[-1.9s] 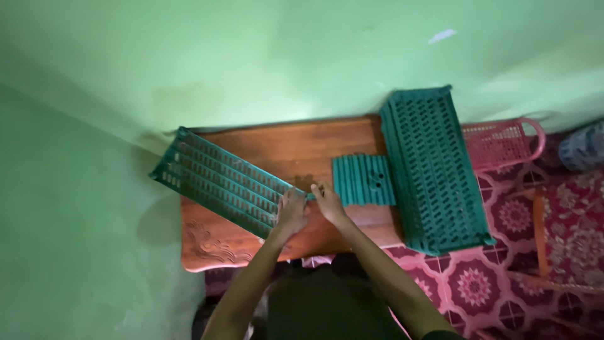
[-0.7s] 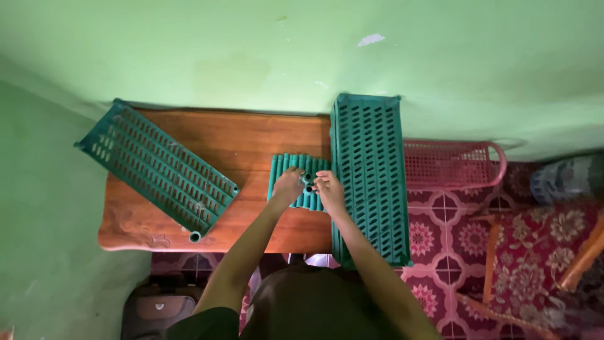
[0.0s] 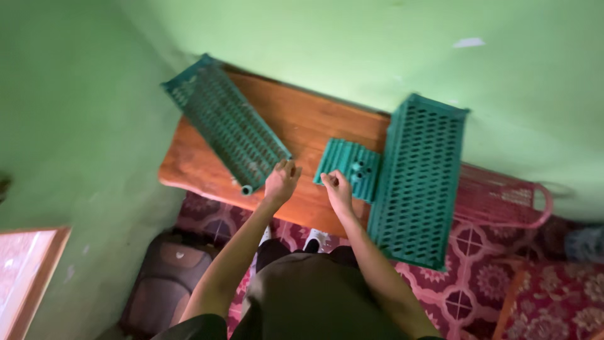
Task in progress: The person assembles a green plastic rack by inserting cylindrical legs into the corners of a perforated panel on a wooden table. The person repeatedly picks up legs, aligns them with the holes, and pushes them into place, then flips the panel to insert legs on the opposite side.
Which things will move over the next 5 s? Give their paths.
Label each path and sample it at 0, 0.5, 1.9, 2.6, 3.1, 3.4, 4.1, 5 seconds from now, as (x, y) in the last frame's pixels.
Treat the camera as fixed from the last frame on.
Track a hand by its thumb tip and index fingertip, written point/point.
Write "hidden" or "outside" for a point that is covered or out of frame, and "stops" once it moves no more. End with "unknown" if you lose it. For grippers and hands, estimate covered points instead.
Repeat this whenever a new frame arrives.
short green cylindrical leg: (246, 190) (241, 188) (255, 182) (257, 182) (265, 178) (260, 165) (290, 175) (357, 186)
left hand: (300, 169)/(294, 171) (254, 197)/(245, 178) (257, 187)/(252, 187) (260, 186)/(251, 189) (265, 176)/(257, 174) (259, 169)/(258, 157) (290, 181)/(292, 169) (357, 194)/(358, 175)
right hand: (323, 175)/(329, 182) (261, 195)/(259, 177) (265, 193)/(257, 182) (261, 188)/(254, 180) (268, 187)/(257, 181) (275, 191)/(261, 176) (296, 180)/(301, 176) (367, 190)/(373, 183)

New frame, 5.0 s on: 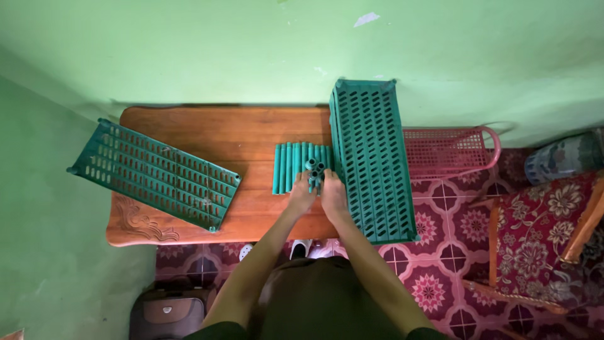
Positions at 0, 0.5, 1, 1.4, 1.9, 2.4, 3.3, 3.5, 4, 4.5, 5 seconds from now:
green perforated rack panel: (156, 176) (156, 176) (156, 176) (148, 180) (131, 182) (126, 189) (127, 192) (149, 188) (260, 211) (344, 215) (394, 186)
left hand: (316, 189)/(310, 171) (308, 190)/(305, 180) (236, 202)/(232, 196) (214, 231)/(215, 222) (206, 230)/(205, 224) (202, 229)/(198, 220) (175, 219)/(164, 206) (192, 227)/(179, 207) (244, 236)/(227, 226) (309, 240)/(310, 228) (352, 201)/(349, 192)
right hand: (322, 182)/(325, 174) (317, 182)/(324, 175) (263, 193)/(268, 193) (233, 224)/(229, 217) (217, 239)/(210, 216) (209, 228)/(202, 212) (188, 251)/(195, 221) (216, 256)/(209, 234) (311, 290)/(309, 268) (400, 284)/(389, 269) (425, 219)/(429, 208)

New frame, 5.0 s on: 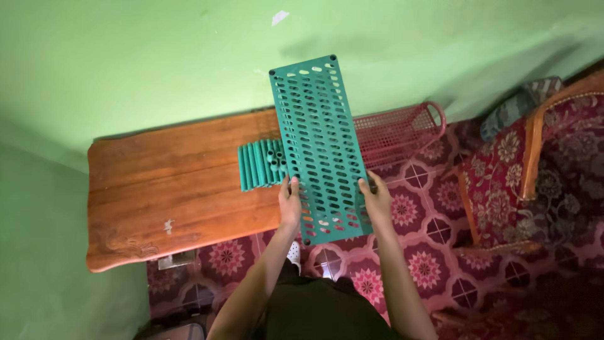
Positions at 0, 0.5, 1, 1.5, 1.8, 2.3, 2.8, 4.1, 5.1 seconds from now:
green perforated rack panel: (319, 151) (322, 143) (314, 140) (314, 138) (312, 133) (211, 162) (133, 241) (131, 193) (135, 197)
left hand: (294, 179)/(293, 173) (298, 164)/(295, 161) (290, 168)/(279, 165) (291, 177)/(286, 170) (289, 180)/(285, 171) (226, 213)/(217, 202) (142, 249)/(139, 244) (176, 203)/(171, 197) (233, 180)/(234, 180)
right hand: (360, 179)/(365, 170) (360, 161)/(365, 153) (356, 162)/(354, 156) (357, 156)/(352, 162) (354, 156)/(355, 153) (265, 193)/(268, 174) (179, 259)/(166, 249) (202, 193)/(207, 186) (251, 166)/(254, 163)

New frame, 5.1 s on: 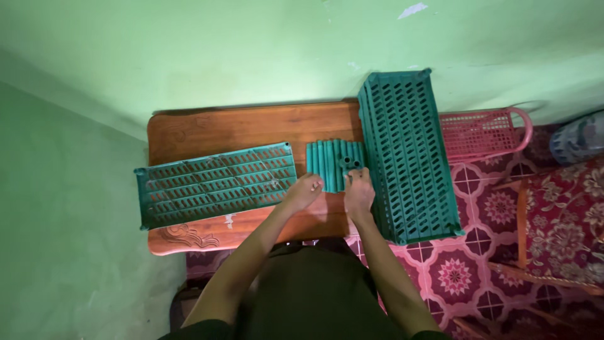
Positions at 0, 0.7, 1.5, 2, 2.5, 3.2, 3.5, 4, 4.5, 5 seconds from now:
short green cylindrical leg: (353, 174) (353, 174) (353, 174) (353, 174) (353, 174) (353, 174) (353, 174) (353, 174) (358, 176) (319, 184)
short green cylindrical leg: (348, 176) (294, 166) (284, 145) stops
left hand: (321, 186)/(320, 185) (285, 167)/(284, 164) (278, 146)/(275, 144) (279, 146)/(277, 144) (281, 145)/(280, 141) (285, 150)/(284, 146) (282, 152)/(283, 149) (305, 174)/(300, 178) (330, 187)/(330, 185) (309, 185)/(308, 181)
right hand: (345, 177)/(349, 174) (299, 163)/(297, 164) (283, 141)/(280, 141) (285, 141)/(283, 140) (284, 139)/(283, 141) (285, 145)/(286, 147) (286, 145)/(288, 145) (319, 177)/(322, 172) (352, 183)/(355, 178) (322, 180)/(321, 179)

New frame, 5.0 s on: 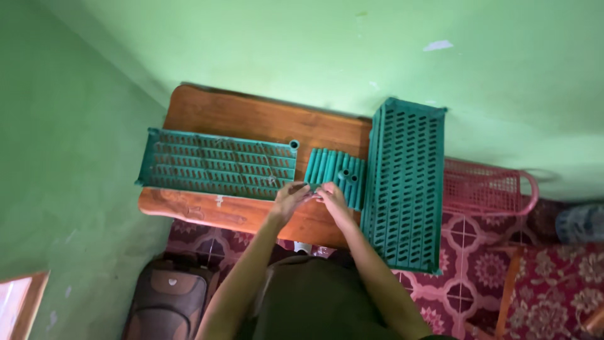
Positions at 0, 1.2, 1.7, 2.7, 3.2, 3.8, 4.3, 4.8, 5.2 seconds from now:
short green cylindrical leg: (314, 191) (287, 199) (287, 199) (288, 198) (285, 197) (287, 200) (287, 199) (291, 205) (291, 205)
left hand: (304, 187)/(305, 184) (284, 200)/(281, 199) (285, 199)/(282, 199) (290, 203)/(283, 197) (288, 201)/(286, 195) (289, 201)/(287, 195) (287, 200)/(288, 197) (338, 185)/(342, 170) (355, 187)/(364, 175)
right hand: (318, 187)/(318, 186) (289, 195)/(286, 194) (290, 195)/(286, 194) (294, 199)/(288, 196) (287, 195)/(283, 195) (287, 196)/(289, 197) (287, 197)/(289, 199) (351, 187)/(354, 176) (358, 188)/(362, 178)

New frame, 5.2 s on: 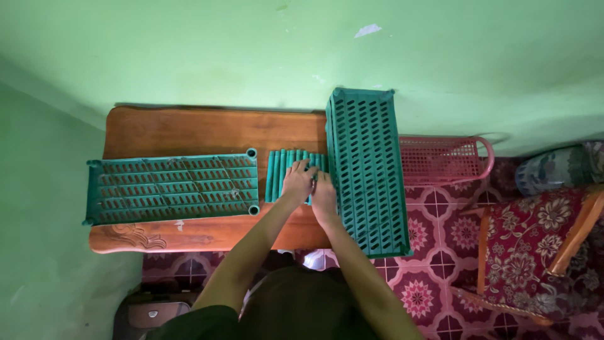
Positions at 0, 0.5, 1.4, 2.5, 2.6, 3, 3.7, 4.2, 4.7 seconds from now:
short green cylindrical leg: (315, 176) (293, 174) (179, 221) (88, 166) (89, 165) stops
left hand: (311, 181)/(318, 167) (295, 181)/(287, 168) (174, 227)/(162, 217) (72, 165)/(76, 162) (74, 164)/(80, 163) (72, 162)/(80, 164) (80, 165)/(87, 167) stops
right hand: (314, 181)/(316, 171) (293, 171)/(300, 164) (182, 214)/(178, 211) (86, 162)/(85, 160) (87, 161)/(87, 159) (93, 160)/(96, 158) (84, 160)/(90, 158) (85, 163)/(94, 164) (84, 164)/(88, 165)

